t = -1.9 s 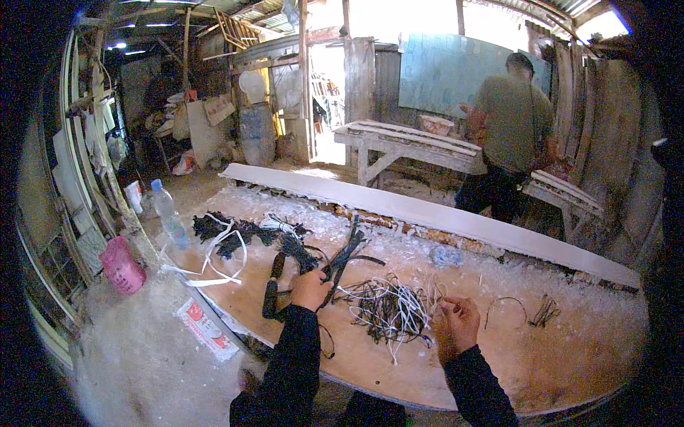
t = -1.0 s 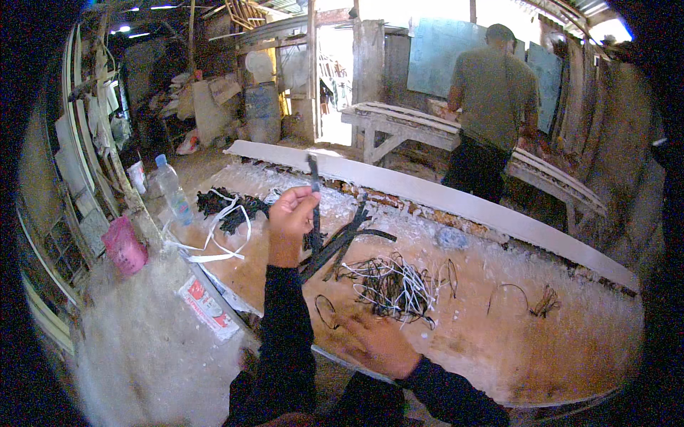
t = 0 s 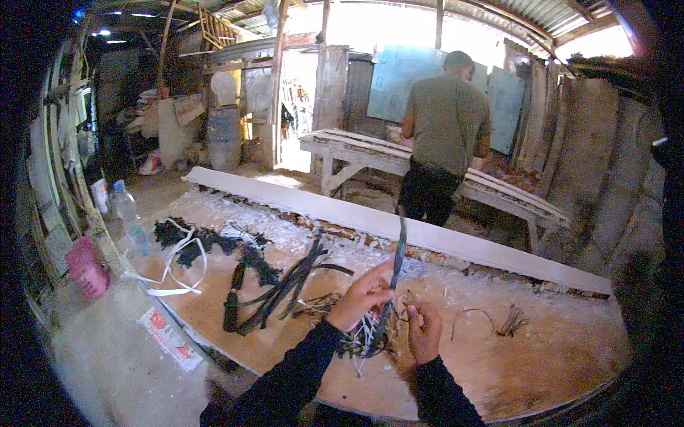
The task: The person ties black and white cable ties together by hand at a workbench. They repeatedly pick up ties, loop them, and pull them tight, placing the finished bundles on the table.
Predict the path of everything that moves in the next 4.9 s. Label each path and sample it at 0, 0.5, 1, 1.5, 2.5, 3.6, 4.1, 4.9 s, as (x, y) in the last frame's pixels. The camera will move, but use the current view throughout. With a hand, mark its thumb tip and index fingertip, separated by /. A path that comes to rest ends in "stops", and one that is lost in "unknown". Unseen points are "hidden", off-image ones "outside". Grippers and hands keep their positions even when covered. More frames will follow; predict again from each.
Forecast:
long flat black strip: (393, 283) (394, 317) (402, 317) stops
left hand: (395, 297)/(394, 265) (400, 314)/(401, 275) (400, 309)/(405, 306) (396, 305)/(401, 302) (400, 311)/(401, 312) (402, 316)/(400, 318) (401, 312)/(400, 312) (400, 311)/(395, 310)
right hand: (410, 308)/(407, 307) (404, 316)/(403, 309) (407, 315)/(407, 317) (405, 315)/(404, 311) (400, 316)/(404, 314) (398, 322)/(404, 321) (398, 319)/(404, 317) (396, 319)/(404, 315)

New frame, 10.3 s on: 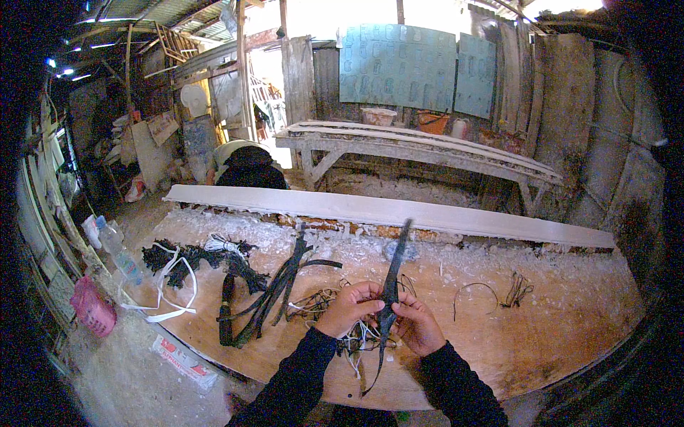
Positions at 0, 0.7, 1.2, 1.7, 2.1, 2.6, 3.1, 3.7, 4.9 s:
long flat black strip: (388, 304) (385, 309) (385, 313) (386, 313) (387, 311) (388, 312) (382, 325) (380, 329) (385, 319)

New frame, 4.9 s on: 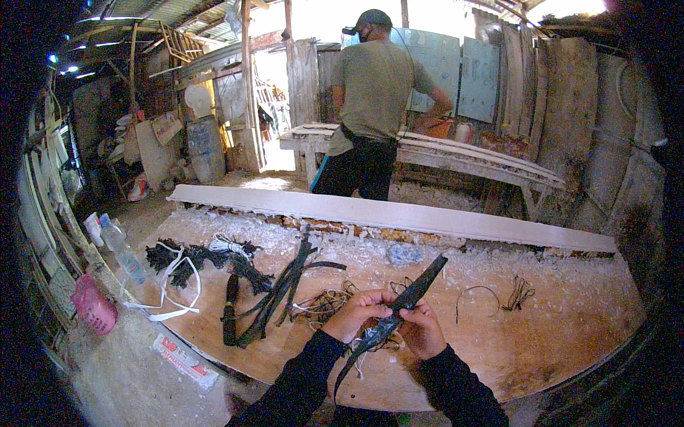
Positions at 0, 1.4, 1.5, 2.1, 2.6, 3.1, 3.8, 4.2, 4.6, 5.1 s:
long flat black strip: (389, 320) (383, 326) (384, 326) (390, 320) (390, 325) (385, 328) (373, 327) (372, 327) (389, 324) (391, 318)
left hand: (390, 312)/(399, 306) (391, 303)/(395, 299) (391, 304)/(396, 300) (391, 299)/(395, 300) (390, 300)/(392, 297) (390, 310)/(396, 306) (390, 308)/(387, 308) (389, 314)/(384, 312) (394, 303)/(395, 302) (393, 300)/(390, 307)
right hand: (401, 310)/(402, 293) (393, 312)/(400, 305) (395, 308)/(401, 305) (406, 305)/(409, 305) (405, 305)/(408, 304) (401, 308)/(401, 303) (393, 317)/(400, 317) (392, 320)/(399, 319) (410, 299)/(413, 301) (408, 298)/(407, 302)

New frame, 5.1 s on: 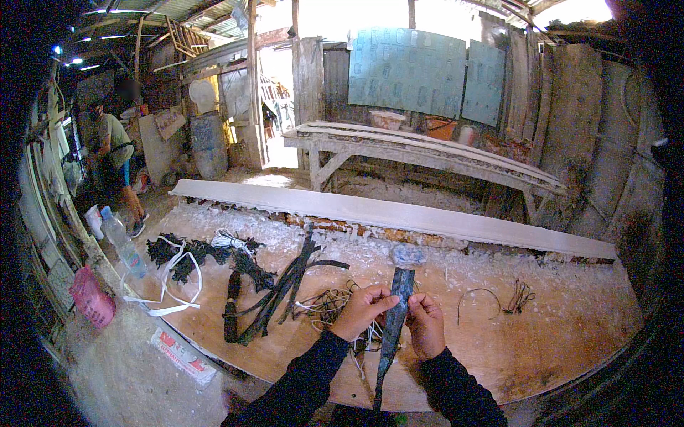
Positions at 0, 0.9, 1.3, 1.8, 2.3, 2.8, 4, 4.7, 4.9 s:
long flat black strip: (394, 318) (396, 314) (392, 308) (395, 303) (395, 303) (394, 294) (388, 300) (354, 316) (352, 314)
left hand: (396, 300)/(393, 307) (398, 308)/(393, 305) (393, 299)/(387, 299) (400, 309)/(398, 289) (395, 303)/(392, 294) (392, 300)/(390, 296) (396, 309)/(395, 303) (382, 315)/(378, 323) (381, 314)/(376, 321)
right hand: (412, 299)/(410, 302) (405, 303)/(407, 303) (401, 306)/(405, 300) (403, 304)/(411, 299) (406, 303)/(412, 292) (397, 313)/(398, 303) (394, 319)/(402, 309) (406, 316)/(412, 312) (406, 312)/(412, 310)

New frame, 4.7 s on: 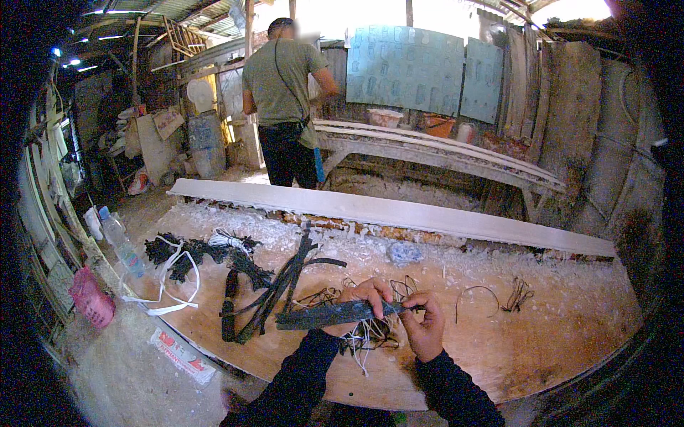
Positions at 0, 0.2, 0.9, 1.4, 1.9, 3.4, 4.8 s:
long flat black strip: (351, 312) (349, 309) (343, 306) (347, 289) (381, 251) (390, 253) (390, 259)
left hand: (378, 310)/(375, 318) (377, 309)/(373, 316) (375, 303)/(366, 315) (382, 294)/(387, 285) (390, 300)/(390, 300) (391, 294)/(388, 294) (386, 291)/(388, 288)
right hand: (403, 311)/(408, 308) (403, 307)/(408, 305) (401, 310)/(407, 304) (390, 311)/(400, 310) (388, 310)/(397, 311) (393, 312)/(400, 300) (399, 302)/(400, 299)

